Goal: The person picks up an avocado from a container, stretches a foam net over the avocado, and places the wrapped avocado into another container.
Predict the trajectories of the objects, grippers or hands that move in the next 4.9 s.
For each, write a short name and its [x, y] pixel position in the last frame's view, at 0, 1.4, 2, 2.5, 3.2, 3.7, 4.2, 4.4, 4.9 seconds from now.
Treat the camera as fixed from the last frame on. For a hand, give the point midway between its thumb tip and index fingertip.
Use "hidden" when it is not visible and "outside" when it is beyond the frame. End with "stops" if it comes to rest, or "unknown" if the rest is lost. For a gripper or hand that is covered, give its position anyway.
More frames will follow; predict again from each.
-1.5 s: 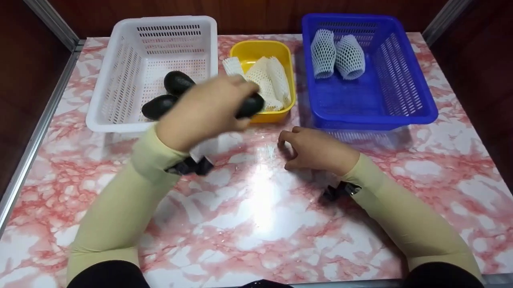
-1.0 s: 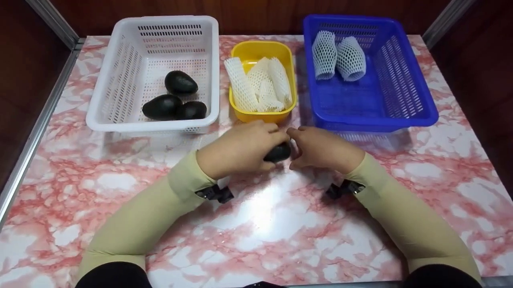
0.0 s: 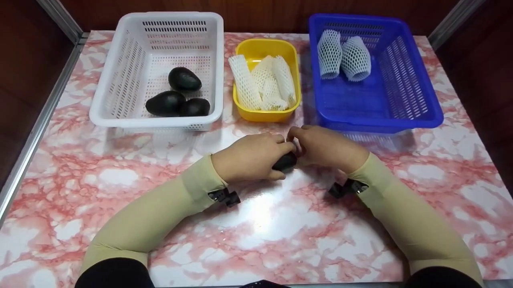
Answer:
dark avocado: [281, 160] [280, 157] [281, 155] [281, 151] stops
white foam net: [244, 82] [244, 82] [244, 82] [244, 82] [244, 82] [244, 82] [263, 102] [265, 98] [259, 81]
left hand: [292, 163] [293, 160] [292, 158] [291, 149] [280, 89] [258, 83] [267, 84] [268, 78] [253, 62]

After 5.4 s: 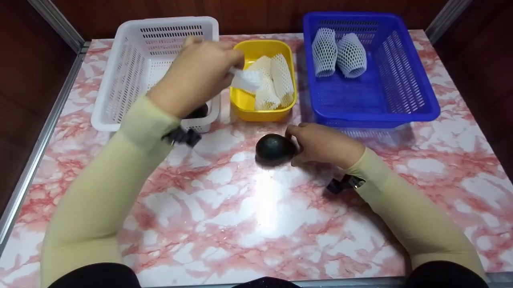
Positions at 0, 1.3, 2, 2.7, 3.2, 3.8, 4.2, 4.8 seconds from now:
dark avocado: [275, 148] [275, 148] [275, 148] [275, 148] [275, 148] [276, 148] [276, 147] [264, 148]
white foam net: [245, 79] [228, 160] [224, 159] [235, 158] [235, 158] [235, 157] [235, 157] [231, 161]
left hand: [242, 69] [232, 166] [237, 156] [251, 154] stops
right hand: [295, 152] [293, 152] [294, 151] [293, 151] [294, 150] [279, 148] [278, 145] [265, 146]

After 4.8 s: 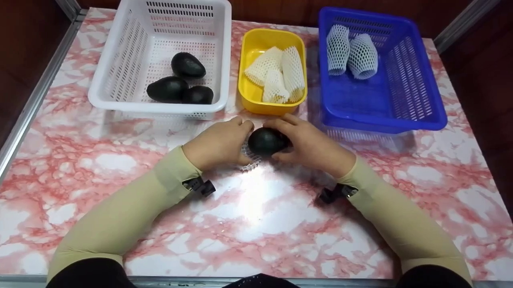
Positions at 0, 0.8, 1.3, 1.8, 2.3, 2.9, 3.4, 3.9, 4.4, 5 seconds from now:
white foam net: [248, 154] [252, 144] [256, 142] [259, 145] [257, 145] [262, 140] [264, 143] [263, 142] [269, 140] [271, 145]
left hand: [255, 146] [254, 145] [268, 142] [276, 142] [250, 149] [265, 145] [270, 145] [254, 151] [271, 144] [268, 148]
right hand: [272, 140] [272, 140] [279, 140] [275, 143] [281, 142] [283, 139] [282, 140] [288, 138] [293, 138] [292, 122]

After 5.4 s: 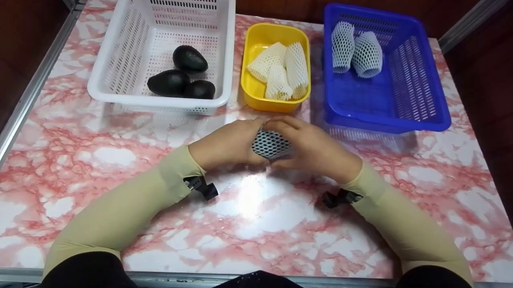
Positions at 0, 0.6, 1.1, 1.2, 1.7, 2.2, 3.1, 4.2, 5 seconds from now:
dark avocado: [272, 142] [268, 144] [281, 129] [287, 124] [320, 85] [349, 74] [319, 83] [286, 120] [400, 3]
white foam net: [271, 142] [265, 144] [278, 129] [283, 123] [319, 84] [349, 72] [318, 81] [282, 120] [399, 5]
left hand: [276, 143] [250, 148] [246, 151] [246, 152] [247, 148] stops
right hand: [272, 145] [272, 143] [285, 128] [289, 123] [329, 82] [354, 73] [332, 81] [293, 123] outside

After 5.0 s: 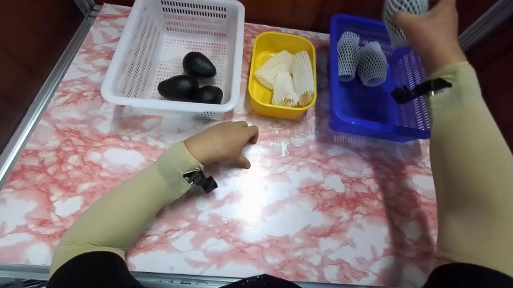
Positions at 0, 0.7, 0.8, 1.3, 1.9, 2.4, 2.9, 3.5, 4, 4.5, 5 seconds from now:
dark avocado: [405, 16] [396, 56] [396, 60] [394, 65] stops
white foam net: [404, 18] [396, 56] [396, 60] [394, 65] stops
left hand: [255, 153] [255, 153] [254, 153] [254, 154] [254, 154] [255, 154] [255, 154] [255, 154] [255, 154] [267, 145] [244, 64]

